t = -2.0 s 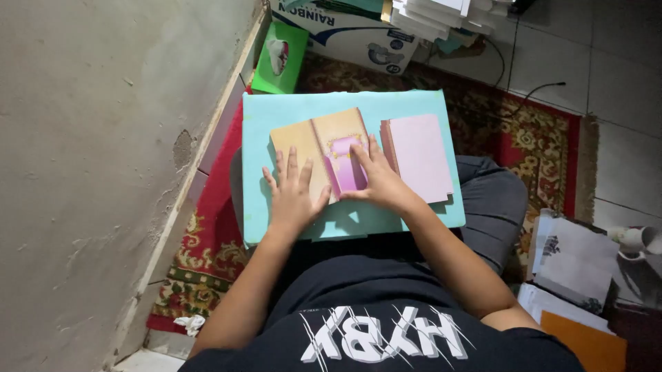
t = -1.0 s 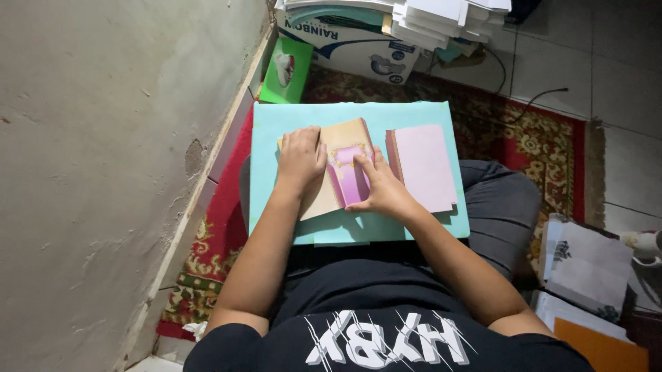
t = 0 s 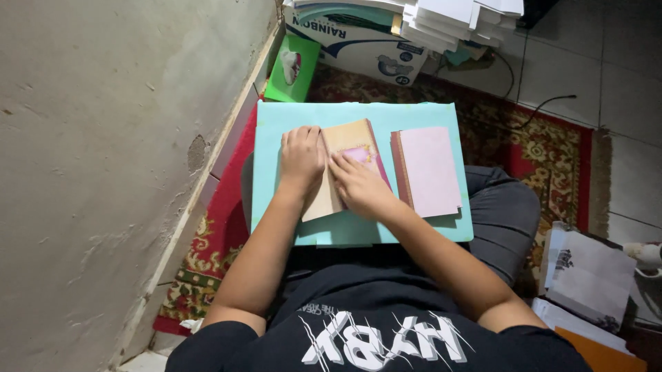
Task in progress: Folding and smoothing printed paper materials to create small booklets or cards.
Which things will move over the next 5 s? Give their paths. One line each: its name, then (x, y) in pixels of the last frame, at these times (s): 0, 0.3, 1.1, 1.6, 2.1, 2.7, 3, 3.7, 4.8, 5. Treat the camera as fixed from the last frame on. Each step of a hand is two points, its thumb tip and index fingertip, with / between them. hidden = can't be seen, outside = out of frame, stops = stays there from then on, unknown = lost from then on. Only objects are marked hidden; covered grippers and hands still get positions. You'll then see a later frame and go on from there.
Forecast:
left hand: (320, 143)/(318, 131) (321, 135)/(316, 133) (331, 147)/(324, 126) (338, 156)/(328, 133) (330, 180)/(322, 154) (333, 180)/(325, 154) (341, 171)/(323, 146) (347, 198)/(340, 167) (336, 175)/(331, 148) (331, 144)/(322, 120)
right hand: (337, 187)/(327, 162) (335, 185)/(327, 156) (350, 158)/(353, 132) (349, 160)/(354, 131) (350, 159)/(355, 130) (334, 154)/(333, 128) (346, 164)/(350, 136) stops

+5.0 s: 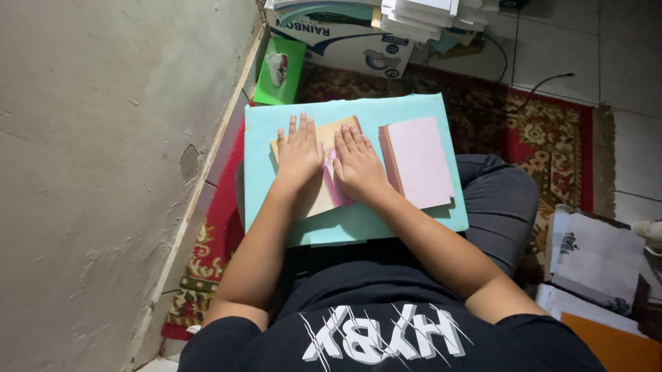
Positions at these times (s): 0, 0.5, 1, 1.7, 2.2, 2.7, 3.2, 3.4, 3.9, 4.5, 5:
tan and pink printed card: (417, 163) (417, 163) (417, 163) (414, 161) (414, 163) (414, 163) (413, 163) (414, 162) (421, 163) (338, 153) (326, 167)
left hand: (320, 143)/(310, 119) (329, 181)/(323, 153) (328, 182)/(321, 152) (326, 181)/(322, 150) (326, 182)/(321, 150) (327, 181)/(322, 150) (327, 182)/(322, 150) (327, 181)/(322, 150) (327, 182)/(323, 152) (285, 168)/(302, 157) (310, 178)/(292, 157)
right hand: (335, 161)/(337, 133) (334, 162)/(337, 134) (385, 180)/(404, 143) (388, 179)/(407, 150) (384, 177)/(408, 147) (385, 178)/(409, 146) (387, 176)/(412, 154) (392, 173)/(413, 158) (436, 150)/(435, 158) (391, 132)/(375, 144) (371, 154)/(372, 133)

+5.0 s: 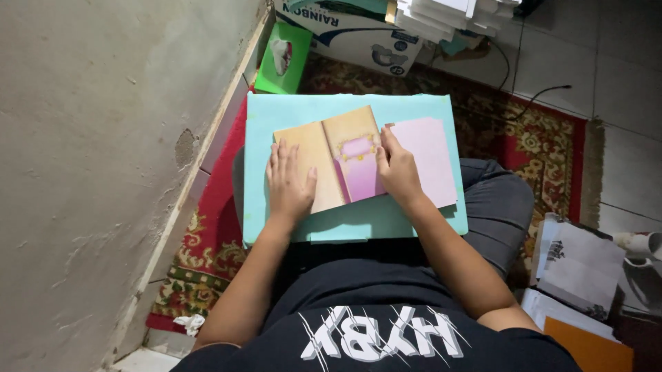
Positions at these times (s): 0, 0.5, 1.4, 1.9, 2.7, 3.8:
left hand: (315, 170)/(298, 148) (320, 175)/(301, 147) (324, 138)/(322, 120) (316, 155)/(299, 131) (315, 158)/(307, 131) (334, 169)/(329, 141)
right hand: (380, 150)/(382, 128) (363, 167)/(369, 145) (345, 208)/(338, 165) (349, 211)/(353, 158) (341, 190)/(325, 158) (341, 171)/(336, 142)

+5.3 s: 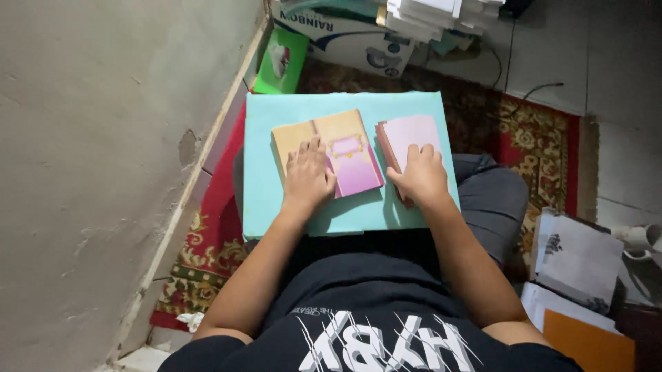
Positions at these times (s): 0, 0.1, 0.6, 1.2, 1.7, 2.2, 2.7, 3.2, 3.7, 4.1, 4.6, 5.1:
tan and pink printed card: (413, 158) (414, 156) (410, 140) (325, 160) (320, 164) stops
left hand: (327, 173)/(322, 142) (326, 172)/(322, 142) (329, 167)/(323, 144) (314, 177)/(296, 155) (315, 168)/(301, 147) (320, 144)/(312, 126) (321, 145)/(312, 123) (316, 140)/(311, 121) (316, 143)/(312, 126) (314, 141)/(309, 124) (335, 189)/(328, 159) (325, 154)/(314, 128)
right hand: (386, 170)/(414, 158) (391, 165)/(412, 162) (446, 156)/(441, 156) (365, 161)/(371, 132) (340, 198)/(344, 156) (340, 207)/(328, 176) (351, 208)/(352, 159) (331, 203)/(323, 171) (327, 175)/(319, 146) (330, 154)/(334, 129) (341, 166)/(343, 138) (341, 165)/(346, 137)

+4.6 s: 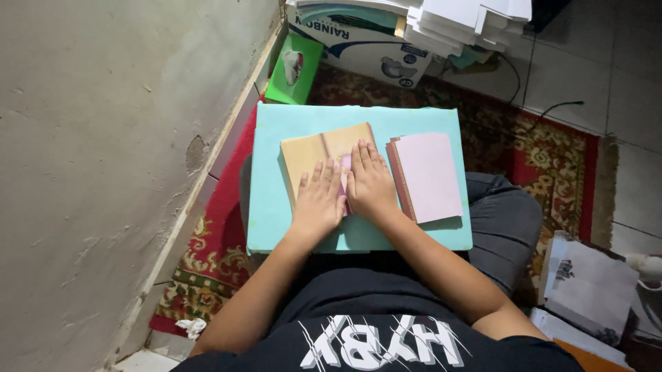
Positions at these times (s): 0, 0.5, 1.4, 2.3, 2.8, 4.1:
tan and pink printed card: (425, 178) (425, 178) (425, 178) (425, 178) (431, 172) (333, 177)
left hand: (343, 198)/(337, 167) (334, 161)/(324, 135) (341, 175)/(331, 149) (339, 186)/(335, 159) (337, 187)/(337, 159) (310, 190)/(289, 159)
right hand: (350, 175)/(354, 147) (350, 174)/(357, 146) (352, 174)/(358, 146) (370, 181)/(372, 156) (397, 192)/(419, 166) (381, 171)/(382, 186)

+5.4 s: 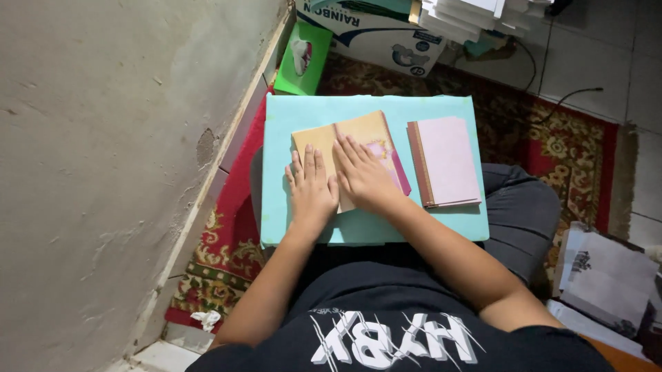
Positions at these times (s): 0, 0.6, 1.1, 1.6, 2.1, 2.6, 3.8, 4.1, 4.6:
left hand: (333, 180)/(317, 153) (332, 180)/(317, 152) (347, 143)/(329, 117) (319, 173)/(293, 146) (338, 176)/(327, 151) (338, 138)/(339, 122) (320, 159)/(299, 136) (319, 158)/(297, 137) (351, 170)/(343, 140)
right hand: (341, 176)/(335, 145) (352, 150)/(356, 122) (359, 160)/(366, 130) (371, 160)/(388, 127) (366, 166)/(381, 130) (354, 212)/(343, 186) (372, 176)/(387, 141) (379, 179)/(390, 140) (424, 158)/(436, 151)

